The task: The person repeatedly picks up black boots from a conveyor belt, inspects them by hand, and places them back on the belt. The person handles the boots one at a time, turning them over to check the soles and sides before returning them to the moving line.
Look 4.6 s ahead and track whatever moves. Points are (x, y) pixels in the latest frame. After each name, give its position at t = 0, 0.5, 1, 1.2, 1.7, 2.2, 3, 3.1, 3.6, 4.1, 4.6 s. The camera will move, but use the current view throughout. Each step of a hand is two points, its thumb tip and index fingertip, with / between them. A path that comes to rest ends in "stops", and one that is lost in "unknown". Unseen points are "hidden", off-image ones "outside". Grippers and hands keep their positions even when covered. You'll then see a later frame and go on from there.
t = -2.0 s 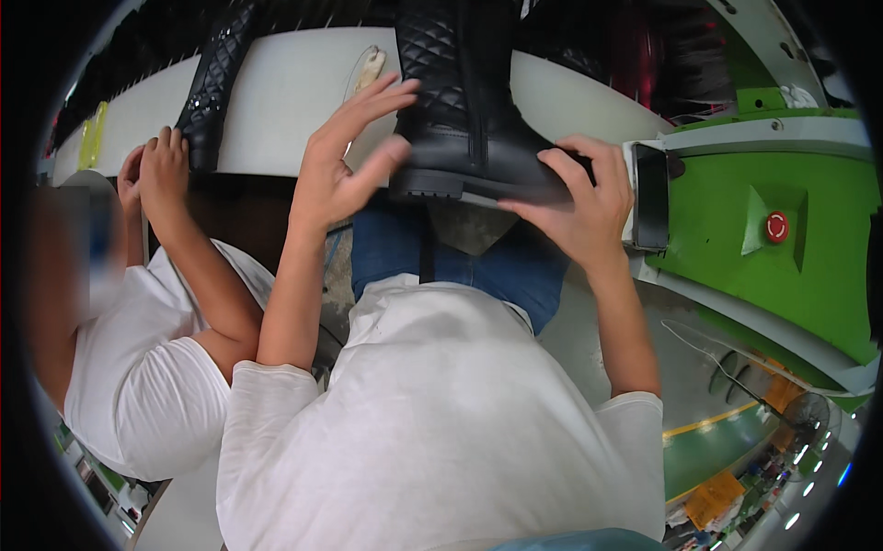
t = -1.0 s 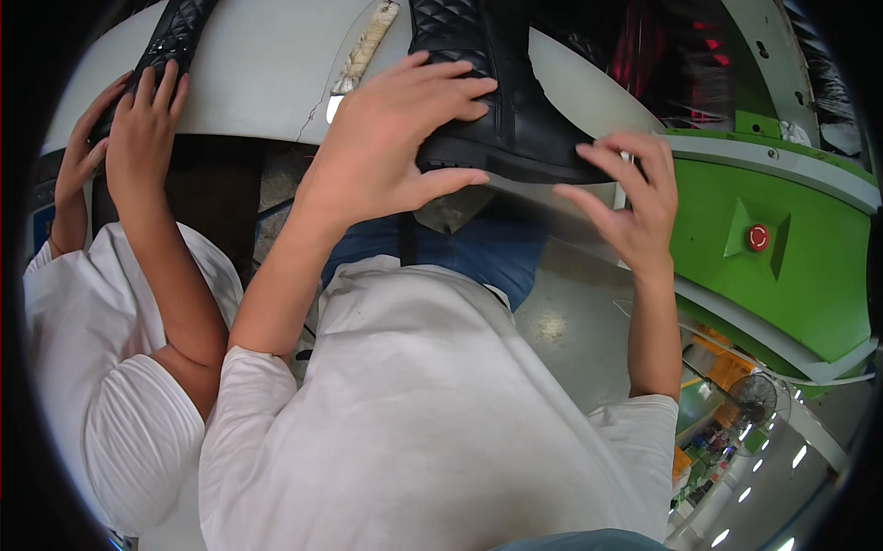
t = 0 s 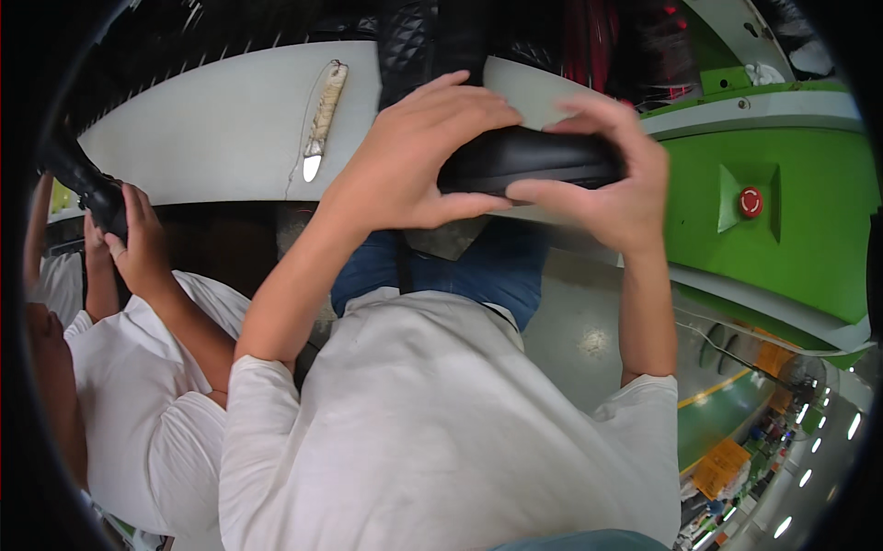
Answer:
black quilted tall boot: (448, 69) (472, 108) (474, 104) (469, 99) (476, 103) (540, 121) (437, 129) (396, 93) (371, 133) (361, 238) (447, 279)
left hand: (499, 199)/(518, 106) (402, 210)/(358, 152) (448, 200)/(445, 149) (449, 197)/(443, 153) (450, 205)/(445, 168) (494, 296)/(448, 128) (466, 148)/(462, 127) (388, 110)/(384, 87) (310, 152)/(302, 116) (282, 274)/(290, 229) (383, 287)/(395, 235)
right hand: (515, 193)/(556, 104) (489, 209)/(494, 164) (474, 196)/(484, 180) (476, 193)/(487, 152) (488, 192)/(513, 113) (541, 176)/(581, 114) (560, 146)/(569, 126) (556, 148)/(563, 129) (519, 59)/(548, 51) (532, 141)/(607, 63) (566, 228)/(627, 114)

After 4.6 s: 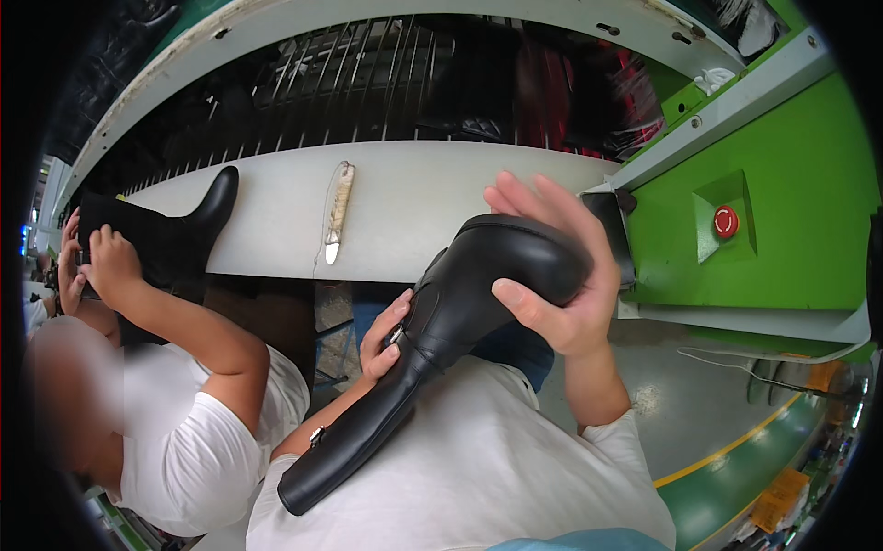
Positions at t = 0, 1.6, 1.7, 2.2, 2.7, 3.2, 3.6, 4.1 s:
black quilted tall boot: (428, 337) outside outside outside outside outside hidden outside
black quilted tall boot: (472, 80) (472, 80) (472, 80) (472, 80) (458, 99) (493, 132) (480, 166) (487, 174)
right hand: (500, 284)/(536, 175) (474, 99)/(482, 83) (472, 90)/(479, 76) (467, 31)/(482, 12) (484, 33)/(499, 17) (455, 98)/(465, 80) (442, 136)/(458, 93) (460, 121)/(478, 90)

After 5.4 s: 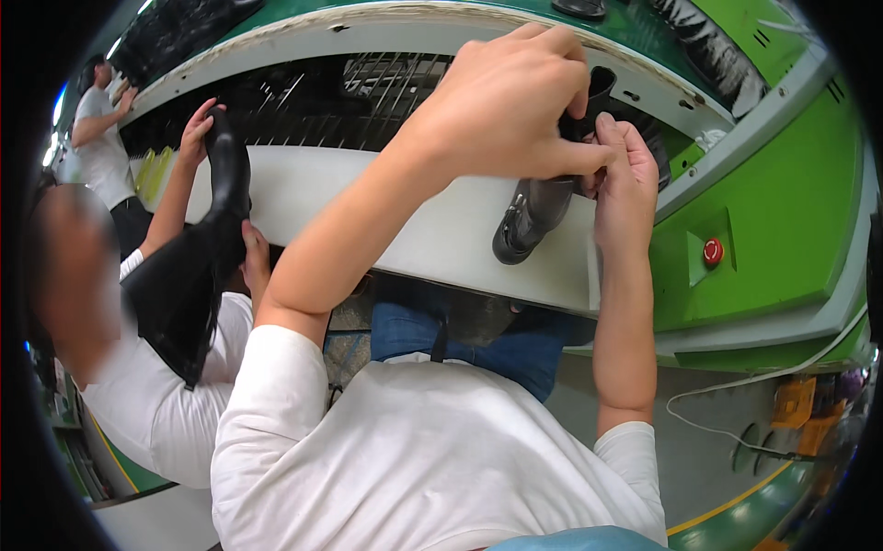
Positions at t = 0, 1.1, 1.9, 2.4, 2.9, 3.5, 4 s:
black quilted tall boot: (545, 200) (561, 256) (574, 304) (581, 309) (524, 315) (514, 310) (504, 325)
black rubber sole: (579, 7) hidden outside (495, 202) (485, 228) (497, 162) (505, 174)
left hand: (596, 150)/(559, 106) (606, 406)/(617, 368) outside (521, 119)/(523, 122) (534, 146)/(543, 141) (526, 174)/(533, 140) (524, 209)/(532, 152)
right hand: (606, 112)/(593, 145) (598, 182)/(565, 188) (608, 241)/(555, 228) (618, 241)/(550, 230) (567, 269)/(506, 252) (559, 270)/(494, 257) (541, 276)/(486, 261)

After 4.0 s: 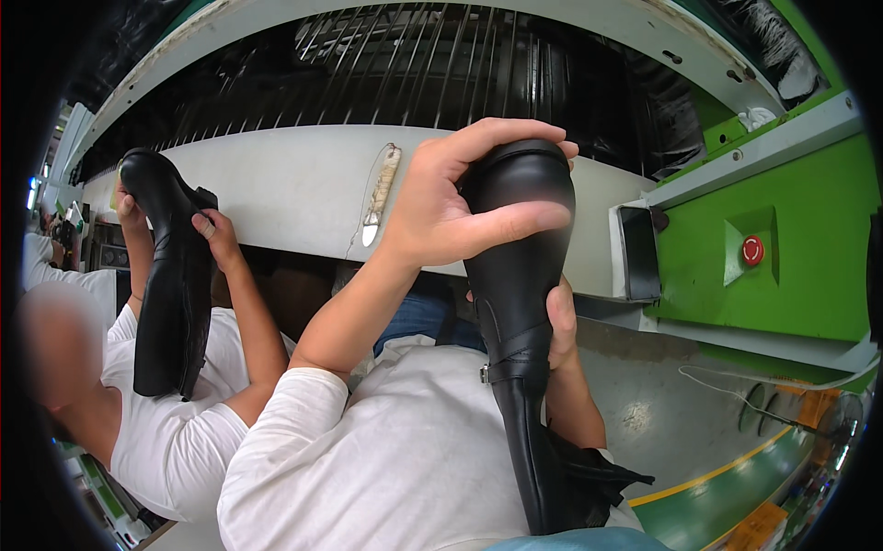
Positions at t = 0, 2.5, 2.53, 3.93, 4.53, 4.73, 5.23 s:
black quilted tall boot: (521, 344) (510, 370) (511, 371) (572, 323) (528, 210) (512, 201) (501, 207)
black rubber sole: (517, 152) (482, 218) (481, 220) (475, 238) (490, 320) (472, 311) (467, 295)
left hand: (548, 213)/(556, 133) (501, 293)/(513, 200) (497, 295)/(506, 199) (467, 307)/(472, 243) (454, 331)/(448, 278) (467, 310)/(452, 269) (484, 311)/(478, 258)
right hand: (565, 288)/(497, 254) (541, 297)/(513, 250) (543, 293)/(520, 252) (592, 271)/(581, 239) (583, 228)/(585, 250) (567, 225)/(582, 214) (506, 302)/(513, 279)

